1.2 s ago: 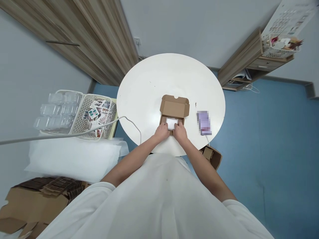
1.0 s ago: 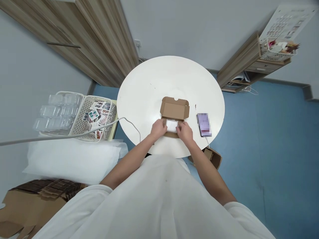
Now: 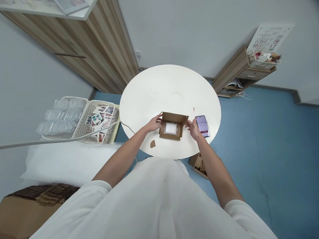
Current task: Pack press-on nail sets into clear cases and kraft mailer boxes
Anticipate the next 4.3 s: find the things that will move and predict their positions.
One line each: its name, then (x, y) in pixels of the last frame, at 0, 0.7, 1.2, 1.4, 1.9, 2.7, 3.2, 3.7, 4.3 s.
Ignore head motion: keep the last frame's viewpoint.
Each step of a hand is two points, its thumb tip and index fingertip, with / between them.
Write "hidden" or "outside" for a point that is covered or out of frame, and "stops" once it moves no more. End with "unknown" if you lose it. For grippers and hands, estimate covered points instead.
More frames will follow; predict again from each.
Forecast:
left hand: (163, 126)/(163, 115) (162, 143)/(163, 125) (162, 138)/(163, 126) (164, 132)/(164, 124) (165, 126)/(163, 125) (165, 125)/(162, 125) (166, 126)/(162, 128) (165, 126)/(162, 126) (162, 124)/(159, 120)
right hand: (196, 119)/(182, 121) (179, 141)/(182, 128) (182, 141)/(182, 130) (182, 135)/(182, 127) (185, 124)/(183, 127) (186, 126)/(185, 128) (187, 128)/(184, 127) (183, 130)/(184, 123) (181, 129)/(182, 121)

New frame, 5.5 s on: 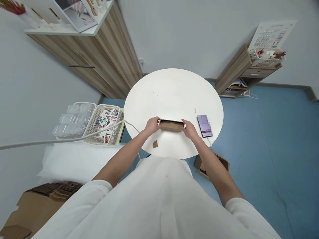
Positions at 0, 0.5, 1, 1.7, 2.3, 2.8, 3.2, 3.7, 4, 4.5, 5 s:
kraft mailer box: (171, 125) (172, 125) (173, 126) (177, 133) (175, 133) (201, 143) (218, 167) (215, 163) (215, 163) (215, 163) hidden
left hand: (163, 127)/(161, 122) (160, 124)/(162, 122) (163, 122)/(163, 123) (161, 139)/(162, 129) (165, 140)/(164, 131) (204, 153)/(206, 139) unknown
right hand: (181, 127)/(182, 120) (181, 128)/(181, 120) (182, 124)/(180, 125) (179, 140)/(184, 133) (177, 141)/(184, 134) (223, 162)/(228, 157) (246, 187)/(249, 188) (236, 188)/(242, 188) (229, 174)/(234, 172) (195, 151)/(198, 145) (194, 134)/(198, 128)

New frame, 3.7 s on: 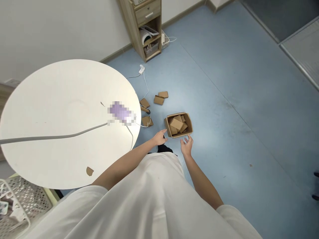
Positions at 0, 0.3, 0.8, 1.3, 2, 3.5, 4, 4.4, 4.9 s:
teal press-on nail card: outside outside outside outside outside (1, 208) outside (35, 188) (65, 175)
left hand: (167, 140)/(168, 131) (153, 142)/(153, 134) (111, 157)/(112, 150) (102, 161)/(103, 155) (84, 190)/(91, 189) (3, 211)/(7, 206) outside (24, 193)/(19, 187) (62, 186)/(56, 178)
right hand: (182, 139)/(188, 134) (169, 135)/(173, 129) (127, 145)/(129, 137) (118, 129)/(120, 120) (86, 166)/(80, 164) (6, 205)/(7, 200) (4, 204)/outside (50, 187)/(26, 179) (73, 177)/(67, 167)

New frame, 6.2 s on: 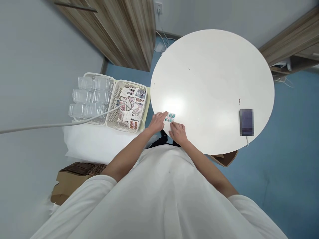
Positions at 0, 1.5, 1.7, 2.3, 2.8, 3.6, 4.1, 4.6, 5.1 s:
teal press-on nail card: (170, 118) (171, 113) (170, 113) (166, 109) (164, 105) stops
left hand: (162, 123)/(168, 113) (166, 122)/(169, 116) (166, 122)/(169, 117) (164, 121)/(164, 114) (162, 118)/(162, 112) (159, 136)/(156, 129) (141, 152)/(140, 146) (120, 146)/(118, 140) (92, 118)/(93, 117)
right hand: (170, 131)/(169, 125) (171, 126)/(171, 119) (171, 125)/(171, 119) (168, 122)/(168, 115) (167, 120)/(167, 113) (173, 131)/(169, 123) (158, 139)/(155, 135) (135, 131)/(134, 128) (99, 110)/(98, 102)

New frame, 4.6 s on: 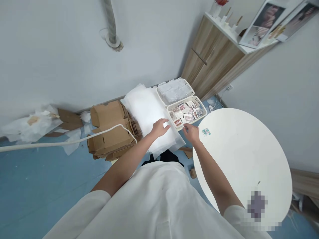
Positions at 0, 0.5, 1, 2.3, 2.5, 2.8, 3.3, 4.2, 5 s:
clear hinged plastic case: hidden (171, 96) (170, 97) (205, 161) (217, 170) (234, 181) (242, 190) stops
left hand: (170, 126)/(169, 121) (171, 99)/(167, 98) (168, 95)/(166, 96) (202, 158)/(202, 152) (214, 168)/(214, 163) (228, 183)/(225, 175) (240, 190)/(236, 185) (247, 188)/(240, 187) (236, 197)/(244, 181)
right hand: (184, 127)/(183, 125) (175, 99)/(176, 95) (172, 98)/(174, 95) (210, 170)/(211, 169) (220, 182)/(221, 178) (234, 190)/(236, 189) (251, 196)/(248, 189) (240, 194)/(243, 190) (247, 199)/(244, 196)

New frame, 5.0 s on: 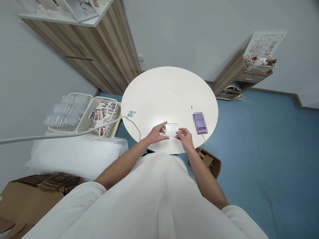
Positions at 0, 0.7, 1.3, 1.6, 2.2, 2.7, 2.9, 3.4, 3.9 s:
clear hinged plastic case: (171, 129) (172, 131) (172, 133) (170, 134) (165, 131) (166, 131) (166, 131) (167, 126) (168, 124)
left hand: (169, 139)/(168, 123) (169, 140)/(170, 125) (169, 142)/(169, 126) (165, 138)/(164, 132) (160, 139)/(160, 138) (160, 138)/(160, 136) (159, 138)/(159, 136) (161, 135)/(162, 132) (162, 135)/(162, 130)
right hand: (177, 132)/(179, 131) (176, 141)/(176, 129) (176, 131)/(177, 128) (174, 128)/(175, 128) (171, 132)/(173, 128) (165, 140)/(171, 134) (167, 140)/(172, 135) (170, 137)/(171, 132) (170, 137)/(172, 130)

